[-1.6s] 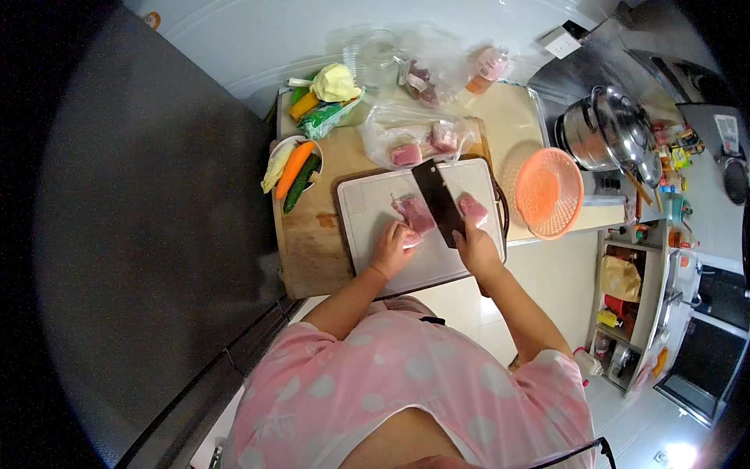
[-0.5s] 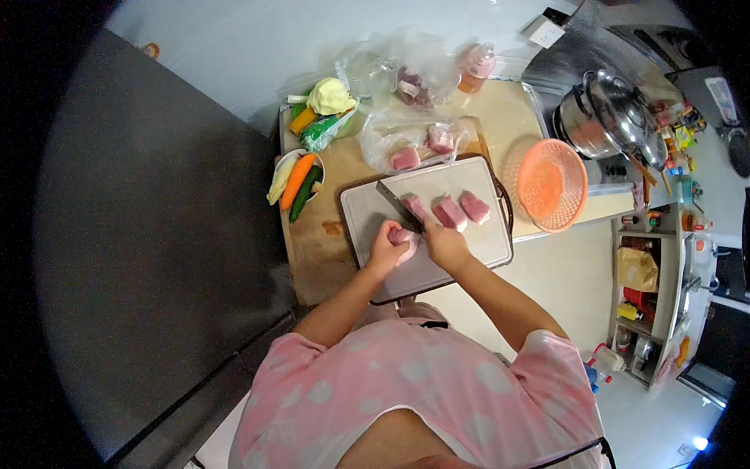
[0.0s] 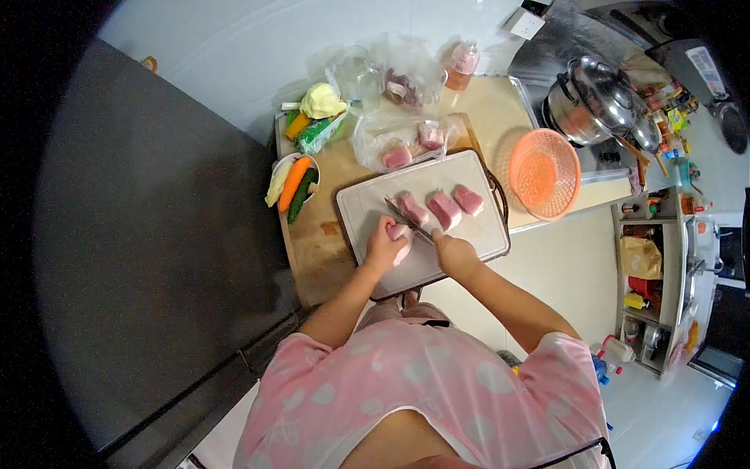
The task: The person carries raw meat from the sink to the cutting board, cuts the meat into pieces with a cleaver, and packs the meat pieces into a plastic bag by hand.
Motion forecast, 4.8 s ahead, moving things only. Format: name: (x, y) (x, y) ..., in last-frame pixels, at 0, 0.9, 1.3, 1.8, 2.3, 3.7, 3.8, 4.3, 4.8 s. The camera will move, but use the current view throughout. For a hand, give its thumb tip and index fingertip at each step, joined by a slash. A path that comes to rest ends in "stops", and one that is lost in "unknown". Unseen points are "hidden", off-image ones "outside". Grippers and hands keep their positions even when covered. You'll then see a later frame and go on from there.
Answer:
cleaver with wooden handle: (410, 222) (434, 210) (444, 219) (447, 224) (453, 224) (423, 209) (423, 213) (425, 221) (433, 214)
fatty raw pork strip: (401, 240) (406, 217) (401, 216) stops
left hand: (402, 237)/(393, 224) (401, 228)/(403, 214) (402, 224)/(398, 207) (382, 215)/(375, 205) (400, 216)/(388, 204) (398, 234)/(395, 228) (399, 234)/(395, 227) (396, 231)/(397, 214) (386, 221)/(384, 215)
right hand: (440, 247)/(436, 234) (456, 240)/(458, 230) (460, 248)/(467, 236) (461, 252)/(469, 244) (466, 252)/(474, 245) (452, 235)/(450, 224) (453, 238)/(451, 228) (450, 248)/(455, 241) (451, 240)/(458, 234)

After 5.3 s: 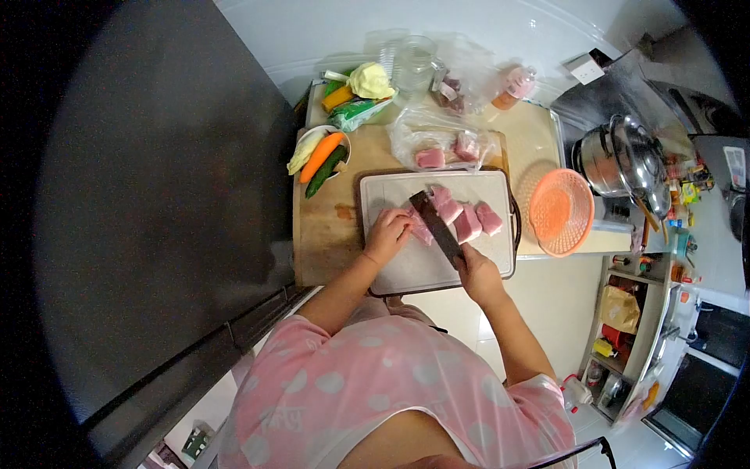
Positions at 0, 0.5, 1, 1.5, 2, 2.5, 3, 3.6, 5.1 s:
cleaver with wooden handle: (437, 227) (432, 228) (436, 229) (429, 227) (422, 230) (420, 223) (409, 207) (406, 207) (411, 211)
left hand: (409, 227)/(409, 223) (407, 228)/(406, 225) (408, 229)/(407, 224) (414, 237)/(418, 229) (414, 244)/(415, 234) stops
right hand: (458, 260)/(462, 254) (458, 259)/(460, 250) (461, 259)/(462, 253) (455, 257)/(456, 249) (453, 265)/(451, 254) (450, 257)/(447, 246) (437, 240)/(436, 226) (428, 238)/(425, 226) (435, 248)/(434, 228)

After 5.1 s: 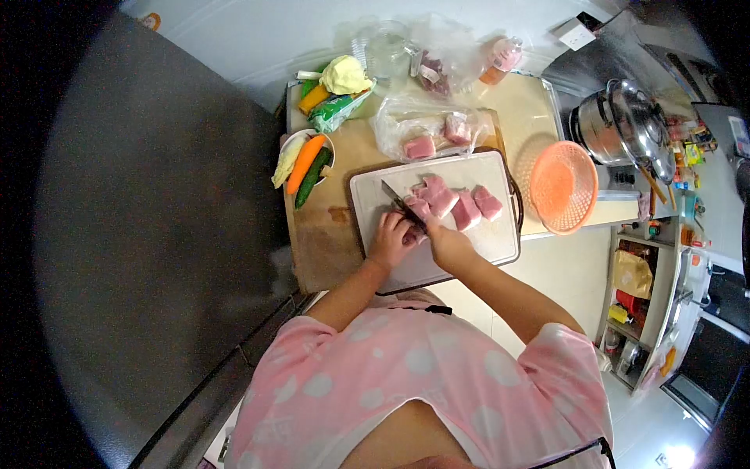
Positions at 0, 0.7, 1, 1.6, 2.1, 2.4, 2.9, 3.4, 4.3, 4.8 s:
cleaver with wooden handle: (404, 208) (410, 216) (417, 200) (415, 215) (399, 209) (397, 203) (489, 207) (577, 196) (552, 151) (518, 139)
orange plastic colander: (564, 186) (564, 186) (564, 186) (564, 186) (564, 186) (564, 186) (564, 186) (569, 186) (543, 144) (551, 144)
fatty raw pork strip: (412, 233) (412, 236) (409, 238) (410, 235) (397, 241) (389, 218) (400, 208) (451, 207) (447, 208) (444, 192)
left hand: (418, 239)/(410, 225) (414, 239)/(412, 226) (408, 237)/(404, 230) (405, 238)/(405, 227) (398, 244)/(402, 234) (387, 229)/(384, 219) (409, 210)/(401, 208) (461, 211)/(454, 206) (454, 209)/(444, 202) (456, 189)/(445, 185)
right hand: (434, 242)/(431, 222) (441, 252)/(437, 233) (437, 228)/(444, 215) (444, 247)/(442, 231) (429, 241)/(426, 223) (429, 239)/(427, 218) (488, 241)/(499, 224) (564, 233)/(576, 209) (555, 189)/(558, 167) (518, 185)/(522, 159)

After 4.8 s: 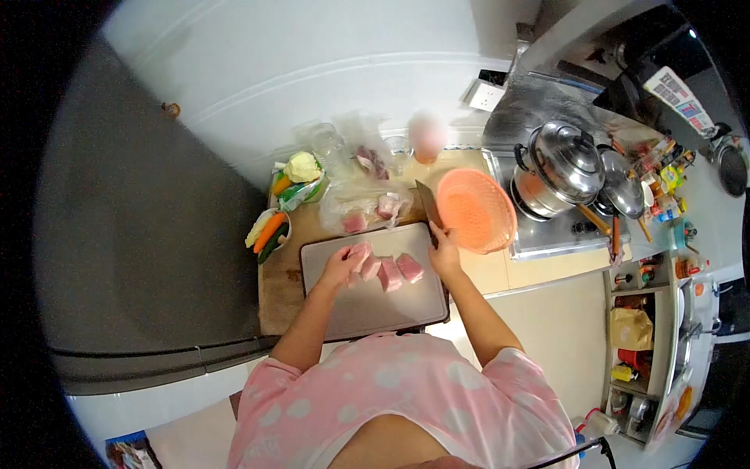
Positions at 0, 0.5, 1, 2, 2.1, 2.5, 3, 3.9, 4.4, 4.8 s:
clear plastic bag of pork pieces: (364, 208) (364, 208) (364, 208) (361, 209) (360, 209) (350, 208) (348, 208) (349, 210) (356, 213) (349, 212)
raw pork chunk with fat edge: (389, 273) (389, 273) (389, 273) (389, 273) (389, 273) (389, 273) (387, 273) (384, 271) (367, 256) (345, 215)
pink raw pork chunk: (371, 265) (371, 265) (371, 265) (366, 252) (369, 236) (326, 214) (327, 225) hidden hidden hidden
fatty raw pork strip: (357, 254) (338, 257) (330, 258) stops
left hand: (363, 251)/(362, 251) (341, 253)/(337, 251) (321, 241)/(317, 231) (325, 222)/(317, 206) (322, 223)/(315, 207) (321, 226)/(306, 206) (312, 223)/(308, 204) (342, 225)/(343, 213) (336, 211)/(326, 194) (325, 192)/(320, 193)
right hand: (432, 248)/(433, 224) (424, 246)/(425, 224) (407, 233)/(404, 218) (359, 254)/(365, 240) (364, 236)/(372, 226) (330, 215)/(331, 205) (330, 227)/(325, 221) (387, 283)/(379, 262) (366, 256)/(365, 245) (344, 203)/(352, 199)

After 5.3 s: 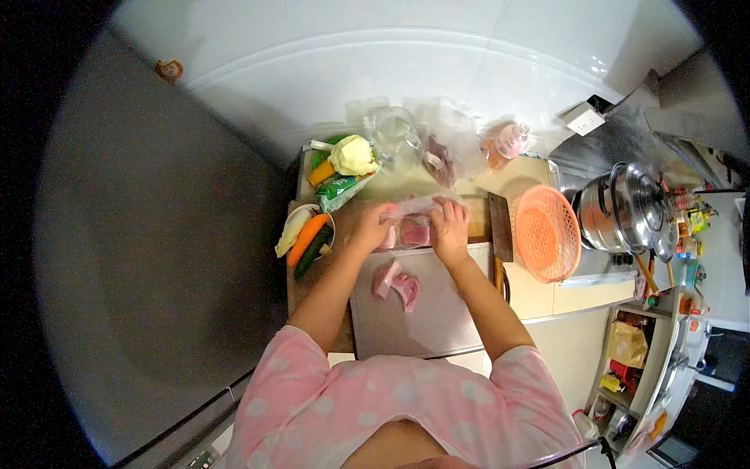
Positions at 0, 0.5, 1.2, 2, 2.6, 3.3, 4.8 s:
small raw pork chunk: (470, 298) (470, 298) (473, 296) (458, 289) (439, 275) (449, 280) (449, 280)
left hand: (391, 220)/(394, 208) (412, 238)/(416, 223) (380, 247)/(388, 237) (374, 254)/(372, 238) (380, 249)/(384, 236) (350, 285)/(342, 277) (336, 283)/(339, 275)
right hand: (433, 224)/(432, 216) (442, 227)/(440, 216) (477, 283)/(477, 270) (455, 292)/(457, 278) (438, 278)/(437, 272) (383, 305)/(373, 298) (342, 317)/(342, 311)

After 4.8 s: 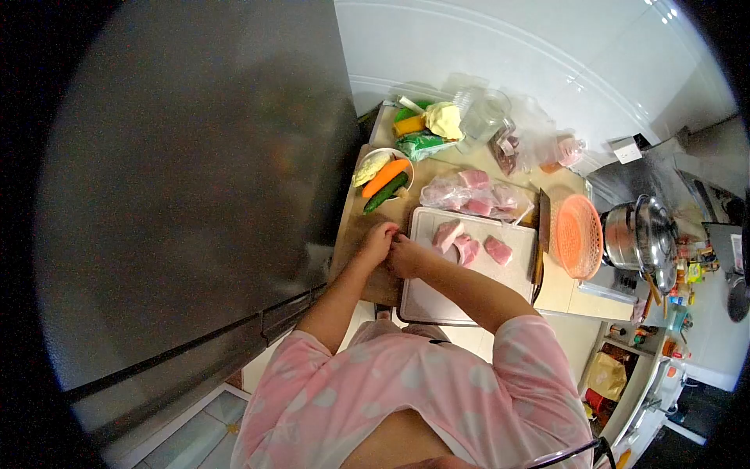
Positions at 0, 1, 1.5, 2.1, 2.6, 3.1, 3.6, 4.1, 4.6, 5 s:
thin clear plastic bag: hidden hidden (404, 227) (386, 239) (451, 273) (515, 297) (514, 296) (492, 288) (460, 303) (469, 295)
small raw pork chunk: (498, 250) (498, 250) (498, 250) (498, 250) (498, 250) (498, 250) (498, 250) (498, 250) (499, 251) (507, 273)
left hand: (391, 233)/(395, 226) (414, 237)/(420, 229) (399, 238)/(399, 230) (379, 243)/(376, 244) (403, 231)/(406, 223) (491, 296)/(497, 286) (485, 261)/(475, 239) (458, 275)/(486, 250) (418, 285)/(430, 263) (429, 289)/(430, 253)
right hand: (393, 266)/(392, 261) (409, 267)/(411, 261) (409, 270)/(409, 263) (405, 263)/(407, 249) (521, 277)/(512, 284) (564, 298)/(551, 297) (548, 321)/(556, 303) (508, 313)/(514, 287) (502, 257)/(506, 241) (508, 282)/(512, 265)

